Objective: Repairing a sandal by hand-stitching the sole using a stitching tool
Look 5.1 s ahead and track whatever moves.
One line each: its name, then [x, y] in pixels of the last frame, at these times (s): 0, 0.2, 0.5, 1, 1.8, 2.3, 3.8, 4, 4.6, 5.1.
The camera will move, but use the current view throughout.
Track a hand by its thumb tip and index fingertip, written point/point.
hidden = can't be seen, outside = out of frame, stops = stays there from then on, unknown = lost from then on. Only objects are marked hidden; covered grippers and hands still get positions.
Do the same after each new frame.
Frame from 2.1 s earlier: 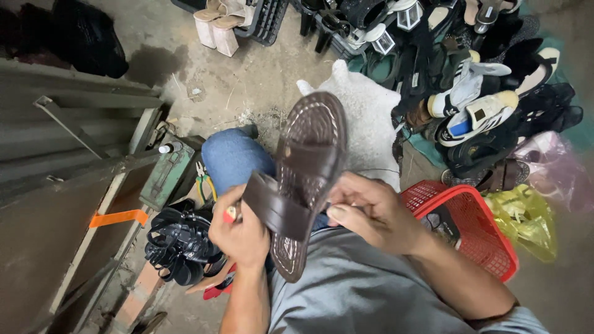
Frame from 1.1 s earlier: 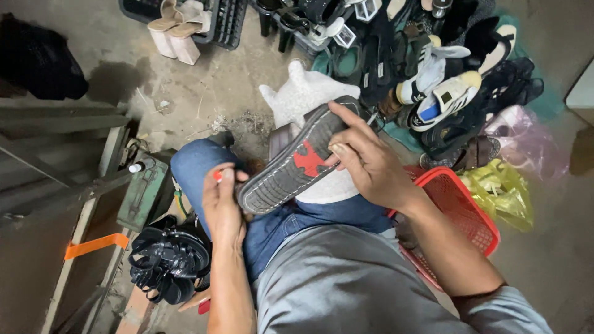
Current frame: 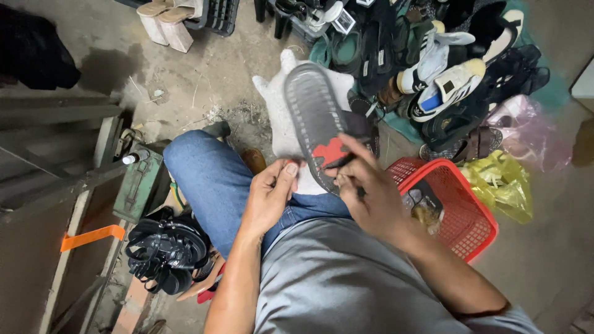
brown two-strap sandal with white stitching: [320, 130] [346, 147] [359, 152] [369, 155] [310, 150] [295, 156] [300, 162] [300, 154] [298, 159] [258, 149]
small lighter with red button: [293, 173] [309, 174] [317, 192] [339, 204] [315, 184] [302, 173] [309, 184] [282, 186] [222, 189] [196, 231]
left hand: [294, 164]/[301, 176] [303, 167]/[307, 193] [331, 195]/[330, 190] [352, 205]/[359, 182] [309, 175]/[312, 195] [301, 172]/[309, 192] [306, 171]/[315, 194] [267, 178]/[287, 185] [243, 183]/[241, 195] [227, 210]/[218, 228]
right hand: [345, 176]/[345, 181] [362, 181]/[354, 182] [375, 184]/[368, 182] [393, 177]/[388, 175] [340, 198]/[332, 193] [324, 206]/[317, 202] [322, 211]/[316, 205] [337, 199]/[335, 197] [353, 173]/[343, 178] [349, 176]/[337, 151]

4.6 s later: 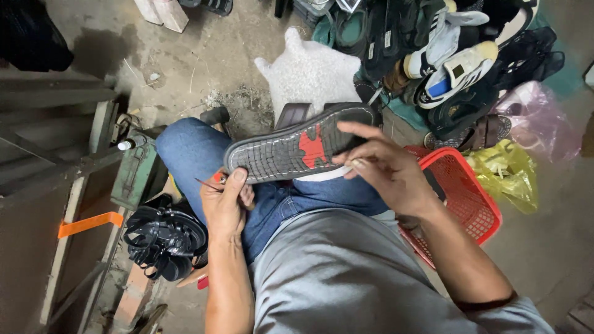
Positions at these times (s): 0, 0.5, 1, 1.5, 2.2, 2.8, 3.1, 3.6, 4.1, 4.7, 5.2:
brown two-strap sandal with white stitching: [299, 147] [256, 136] [324, 142] [324, 132] [340, 126] [343, 119] [339, 116] [337, 113] [390, 138] [356, 138] [270, 142]
small lighter with red button: [219, 177] [193, 220] [318, 213] [269, 174] [136, 205] [147, 176] [142, 177] [144, 172] stops
stitching awl with thin needle: [210, 186] hidden hidden hidden [109, 227] hidden hidden hidden hidden hidden hidden
left hand: [241, 171]/[239, 183] [224, 199]/[215, 217] [335, 212]/[329, 186] [291, 169]/[280, 155] [120, 210]/[134, 217] [144, 183]/[154, 180] [147, 181]/[145, 182] [202, 203]/[198, 194] [241, 177]/[242, 174] [224, 171]/[224, 169] [165, 183]/[153, 176]
right hand: [357, 162]/[345, 167] [352, 165]/[339, 139] [365, 179]/[362, 185] [378, 146]/[373, 158] [381, 139]/[384, 156] [379, 136]/[379, 145] [373, 133]/[374, 137] [372, 126]/[372, 129] [425, 158]/[415, 160] [400, 142]/[391, 156] [307, 146]/[307, 148]

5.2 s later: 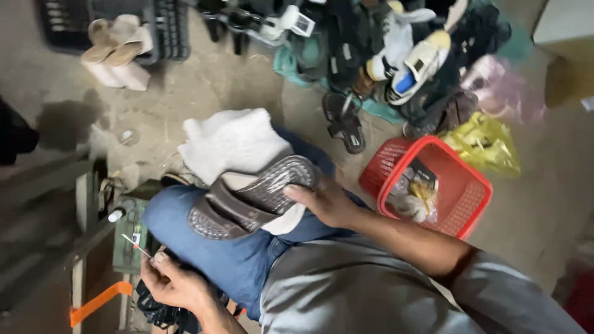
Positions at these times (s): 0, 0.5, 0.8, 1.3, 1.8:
brown two-strap sandal with white stitching: [252, 197] [282, 181] stops
slim metal tool with flat tip: [142, 250] [156, 215] [154, 217] [150, 215] [176, 211]
small silver blade: [346, 105] [346, 105] [346, 105] [341, 105] [370, 156]
left hand: [159, 257]/[146, 252] [176, 228]/[162, 223] [170, 228]/[158, 225] [162, 232]/[157, 224] [190, 236]/[177, 222]
right hand: [288, 189]/[289, 189] [356, 128]/[353, 136] [341, 115]/[349, 119] [343, 113]/[346, 116] [381, 170]/[370, 174]

